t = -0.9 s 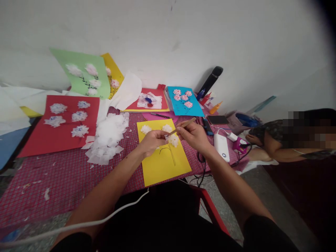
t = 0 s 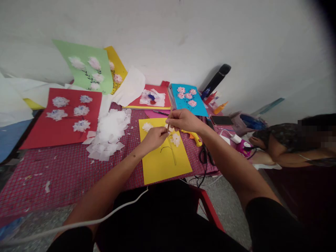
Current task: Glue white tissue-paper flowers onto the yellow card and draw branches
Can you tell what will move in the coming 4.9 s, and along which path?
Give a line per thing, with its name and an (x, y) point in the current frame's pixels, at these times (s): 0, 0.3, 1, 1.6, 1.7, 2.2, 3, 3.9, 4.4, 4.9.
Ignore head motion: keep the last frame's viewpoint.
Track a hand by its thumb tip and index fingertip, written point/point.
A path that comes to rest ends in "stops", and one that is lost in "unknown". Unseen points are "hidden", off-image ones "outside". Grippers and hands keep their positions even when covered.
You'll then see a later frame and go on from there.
thin wooden stick: (170, 118) (168, 118) (170, 124) (168, 125) (168, 125) (175, 128) (174, 158) (158, 162) (168, 164) (178, 168)
small white tissue piece: (168, 130) hidden hidden hidden hidden hidden (176, 139) stops
small white tissue piece: hidden hidden hidden hidden hidden hidden (109, 151) (136, 153) (147, 159) (157, 168)
left hand: (168, 133)/(167, 138) (170, 133)/(169, 137) (168, 136)/(169, 140) (166, 138)/(167, 139) (166, 139)/(167, 139) (166, 139)/(166, 140) (108, 155)/(109, 151) (138, 152)/(135, 153) (148, 163)/(147, 159) (158, 170)/(157, 171)
right hand: (166, 122)/(171, 125) (166, 121)/(171, 125) (169, 125)/(173, 130) (167, 128)/(170, 131) (167, 129)/(169, 131) (173, 125)/(175, 129) (172, 158)/(170, 157) (156, 165)/(152, 163) (166, 164)/(163, 163) (180, 168)/(175, 166)

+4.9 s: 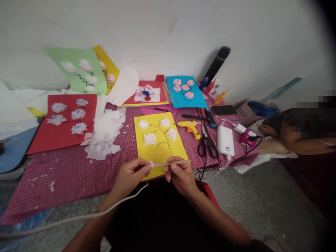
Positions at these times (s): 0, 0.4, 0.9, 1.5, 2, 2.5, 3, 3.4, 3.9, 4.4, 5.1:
thin wooden stick: (171, 163) (177, 162) (174, 161) (168, 123) (168, 123) (172, 125) (173, 122) stops
yellow hot glue gun: (190, 127) (190, 127) (190, 127) (190, 127) (190, 127) (190, 127) (190, 127) (190, 127) (189, 126) (193, 134) (201, 149)
small white tissue piece: (151, 165) (160, 165) (162, 151) (164, 137) (163, 138) (166, 139) (168, 136) stops
left hand: (151, 166)/(151, 167) (156, 167)/(159, 168) (157, 159)/(160, 161) (165, 138)/(164, 139) (165, 139)/(163, 141) (168, 141)/(166, 141) (171, 137)/(167, 139) stops
right hand: (172, 164)/(168, 161) (176, 158)/(173, 159) (175, 161)/(173, 160) (169, 145)/(169, 144) (171, 145)/(171, 136) (170, 144)/(168, 141) (171, 145)/(170, 136) (174, 148)/(172, 144) (192, 130)/(196, 130) unknown

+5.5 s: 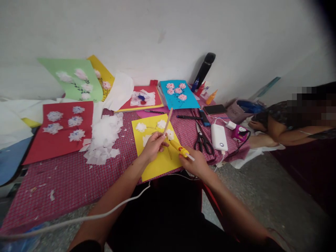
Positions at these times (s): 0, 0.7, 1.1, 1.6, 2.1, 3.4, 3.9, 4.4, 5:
yellow hot glue gun: (180, 148) (175, 143) (176, 142) (176, 142) (176, 143) (184, 141) (192, 123) (186, 126) (198, 126)
right hand: (182, 155)/(181, 155) (176, 149)/(176, 151) (177, 148)/(176, 150) (177, 147)/(176, 149) (177, 148)/(177, 150) (184, 145)/(189, 147) (189, 130)/(192, 132) (186, 131)/(190, 134) (165, 123)/(168, 126)

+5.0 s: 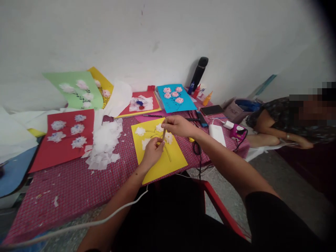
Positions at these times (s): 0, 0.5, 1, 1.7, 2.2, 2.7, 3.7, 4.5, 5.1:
thin wooden stick: (164, 130) (157, 132) (158, 132) (158, 134) (159, 133) (159, 133) (158, 131) (182, 137) (127, 158)
left hand: (164, 142)/(163, 144) (162, 142)/(163, 142) (163, 143)/(164, 144) (163, 143)/(164, 138) (164, 143)/(165, 142) (163, 143)/(164, 144) (165, 145)/(166, 141) (145, 166)/(149, 163) (109, 164)/(109, 157)
right hand: (162, 126)/(164, 129) (159, 134)/(157, 134) (160, 135)/(157, 134) (160, 134)/(158, 135) (160, 134)/(158, 134) (161, 133)/(159, 135) (158, 132)/(159, 135) (182, 137)/(180, 137) (123, 159)/(119, 159)

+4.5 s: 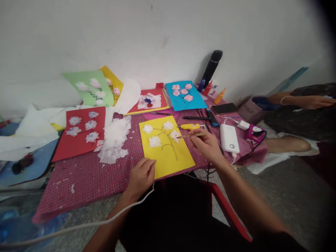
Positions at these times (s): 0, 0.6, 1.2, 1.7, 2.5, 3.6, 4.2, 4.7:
thin wooden stick: (190, 136) (134, 154) (139, 159) (152, 159) (159, 157) (186, 159) (186, 155) (166, 130)
small white tissue piece: hidden (120, 154) (126, 153) (128, 151) (142, 152) (170, 164) (176, 157) (176, 142)
left hand: (152, 163)/(156, 161) (118, 158)/(119, 152) (125, 154)/(126, 154) (128, 150)/(126, 152) (141, 152)/(140, 150) (168, 165)/(169, 167) (175, 160)/(178, 156) (177, 141)/(176, 141)
right hand: (191, 136)/(189, 136) (131, 155)/(127, 155) (136, 161)/(131, 161) (152, 162)/(147, 162) (160, 160)/(156, 159) (192, 156)/(190, 160) (192, 153)/(190, 153) (196, 131)/(198, 129)

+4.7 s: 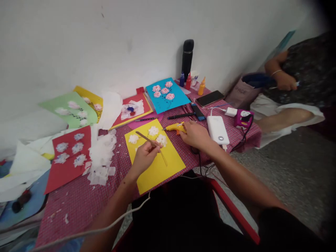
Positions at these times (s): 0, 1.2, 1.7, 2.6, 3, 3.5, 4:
thin wooden stick: (147, 139) (158, 132) (155, 142) (158, 148) stops
yellow hot glue gun: (177, 128) (183, 135) (179, 136) (181, 134) (185, 139) (182, 143) (184, 139)
small white tissue piece: (160, 149) (162, 139) (164, 147) (164, 145) (163, 145) stops
left hand: (160, 148)/(160, 147) (162, 138)/(163, 138) (163, 148)/(164, 149) (162, 148)/(164, 147) stops
right hand: (179, 132)/(182, 129) (184, 140)/(188, 144) (178, 141)/(185, 146) (181, 141)/(185, 144) (185, 146)/(186, 145) (183, 149)/(186, 151) (183, 146)/(185, 149)

